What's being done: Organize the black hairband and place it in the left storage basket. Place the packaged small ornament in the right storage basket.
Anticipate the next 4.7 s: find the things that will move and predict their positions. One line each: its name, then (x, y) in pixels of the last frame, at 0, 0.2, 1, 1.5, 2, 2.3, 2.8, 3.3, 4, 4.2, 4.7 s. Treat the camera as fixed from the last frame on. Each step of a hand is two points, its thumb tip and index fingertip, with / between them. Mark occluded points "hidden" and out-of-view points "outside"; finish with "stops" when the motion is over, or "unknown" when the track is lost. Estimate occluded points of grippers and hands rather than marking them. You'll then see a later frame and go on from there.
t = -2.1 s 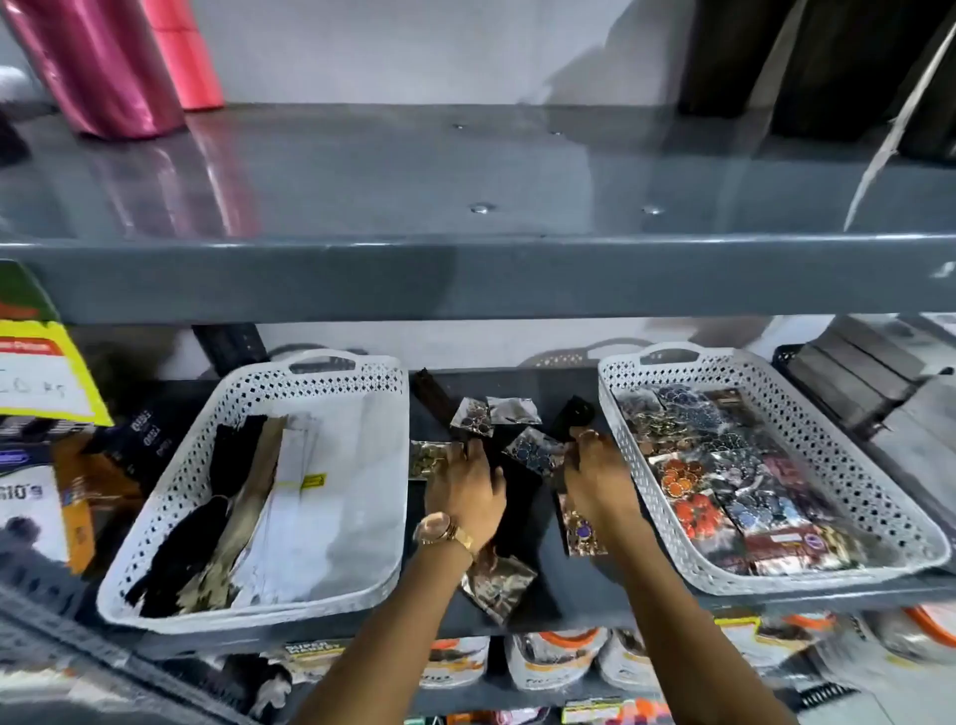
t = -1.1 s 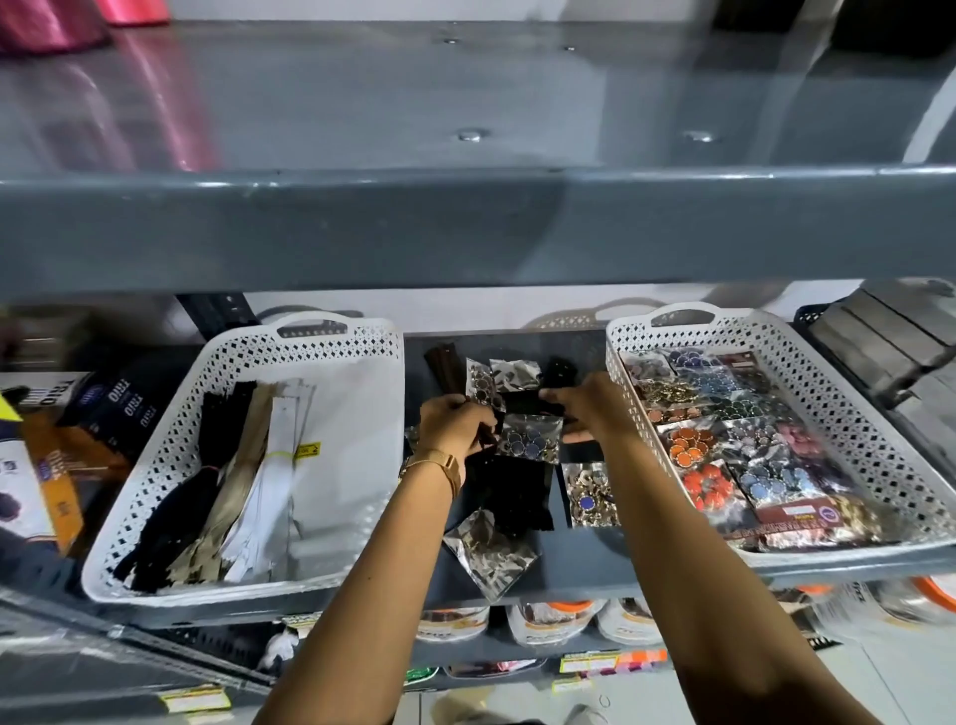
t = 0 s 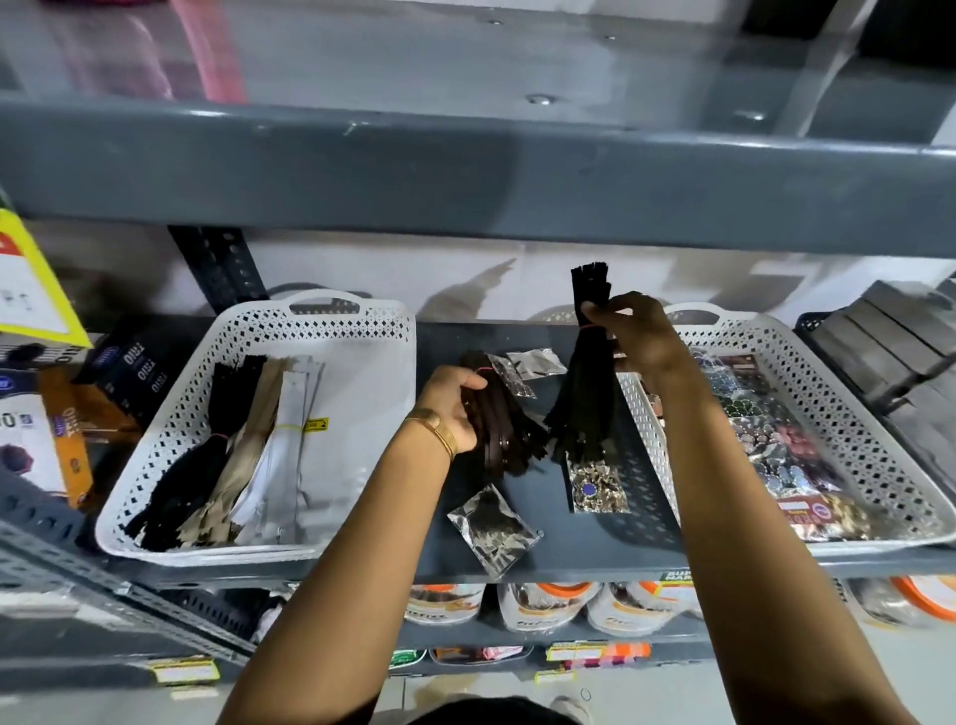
brown zipper bundle: (493, 414) (488, 374) (406, 347) (390, 366) (435, 397) (456, 414) (479, 436) (434, 389) (433, 432) stops
black zipper bundle: (589, 374) (583, 375) (443, 360) (427, 377) (469, 407) (488, 430) (503, 463) (476, 426) (491, 475) (496, 434) (496, 434)
silvery packet of dark buttons: (494, 531) (494, 531) (478, 537) (471, 456) (509, 444) (556, 454) (556, 454) (556, 454) (556, 454) (574, 461) (571, 457)
packet of blue and gold buttons: (596, 481) (596, 481) (596, 481) (596, 481) (596, 481) (596, 481) (596, 481) (596, 481) (596, 481) (642, 463) (636, 451)
packet of gold buttons: hidden hidden hidden hidden (510, 391) (539, 401) stops
left hand: (489, 379)/(500, 381) (492, 333)/(502, 354) (442, 298)/(444, 287) (417, 306)/(421, 297) (469, 344)/(471, 341) (492, 366)/(493, 362) (492, 409)/(482, 400) (469, 417)/(442, 333) (522, 416)/(521, 362) (557, 465)/(568, 411) (541, 452)/(550, 431)
right hand: (583, 304)/(595, 311) (584, 310)/(586, 312) (462, 460)/(467, 409) (442, 412)/(445, 378) (508, 405)/(528, 379) (545, 404)/(553, 391) (575, 480)/(604, 452) (479, 496)/(494, 449) (555, 507)/(593, 471) (592, 503)/(611, 464) (620, 488)/(621, 470)

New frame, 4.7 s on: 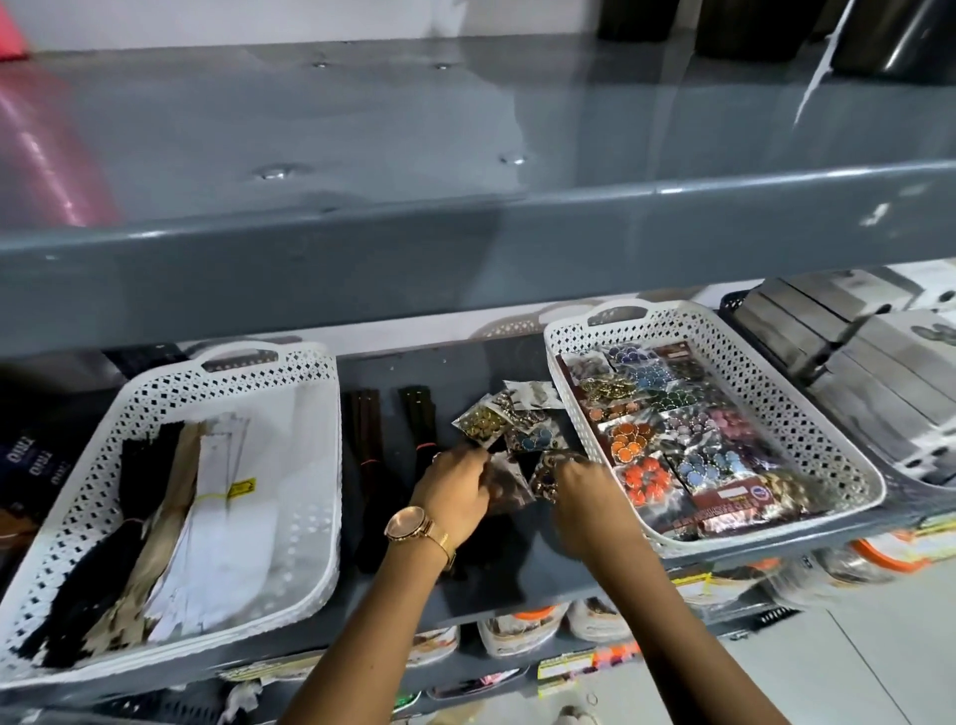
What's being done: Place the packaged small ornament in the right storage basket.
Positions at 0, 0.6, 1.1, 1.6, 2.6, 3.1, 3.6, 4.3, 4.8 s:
silvery packet of dark buttons: (505, 483) (501, 433) (570, 421) (696, 483) (654, 495) stops
packet of blue and gold buttons: (553, 475) (560, 513) (674, 476) (760, 456) (726, 487) stops
packet of gold buttons: (481, 423) (481, 423) (481, 423) (481, 423) (467, 425) (590, 369) (646, 442) (635, 442) (635, 442)
whitish packet of pink buttons: (533, 395) (533, 395) (533, 395) (533, 395) (530, 388) (640, 325) (706, 428) stops
packet of brown buttons: (515, 413) (515, 413) (515, 413) (515, 413) (515, 413) (515, 413) (515, 413) (519, 416) (475, 431)
left hand: (480, 480)/(488, 456) (502, 454)/(491, 449) (569, 420)/(572, 394) (686, 504)/(662, 477) (470, 428)/(457, 419) (578, 376)/(574, 354) (617, 417)/(619, 419) (507, 421)/(521, 396) (479, 441)/(471, 420)
right hand: (561, 506)/(562, 486) (547, 511)/(545, 462) (642, 478)/(631, 438) (723, 479)/(724, 450) (528, 381)/(512, 376) (664, 332)/(664, 322) (708, 446)/(686, 437) (561, 390)/(548, 387) (530, 418)/(517, 405)

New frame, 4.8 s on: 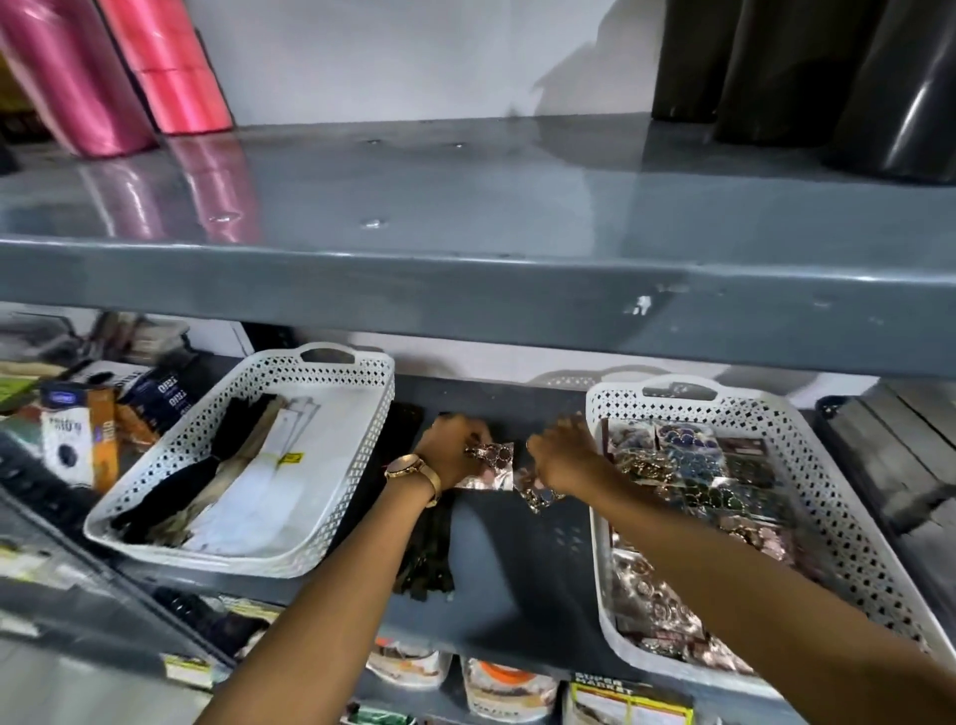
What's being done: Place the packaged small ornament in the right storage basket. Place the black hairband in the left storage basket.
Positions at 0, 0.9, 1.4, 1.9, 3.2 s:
brown zipper bundle: (391, 448) (391, 448) (391, 448) (355, 464) (262, 447)
black zipper bundle: (432, 520) (432, 520) (432, 520) (432, 520) (317, 454)
packet of brown buttons: (487, 465) (655, 419) (647, 467) (634, 472) (634, 472)
packet of gray-blue buttons: (538, 487) (734, 443) (719, 480) (700, 481) hidden
left hand: (487, 475)/(487, 454) (654, 433)/(646, 412) (640, 458)/(641, 434) (407, 472)/(399, 449) (317, 470)/(323, 468)
right hand: (547, 470)/(542, 454) (739, 435)/(734, 438) (709, 463)/(718, 457) (446, 473)/(463, 469) (296, 495)/(322, 459)

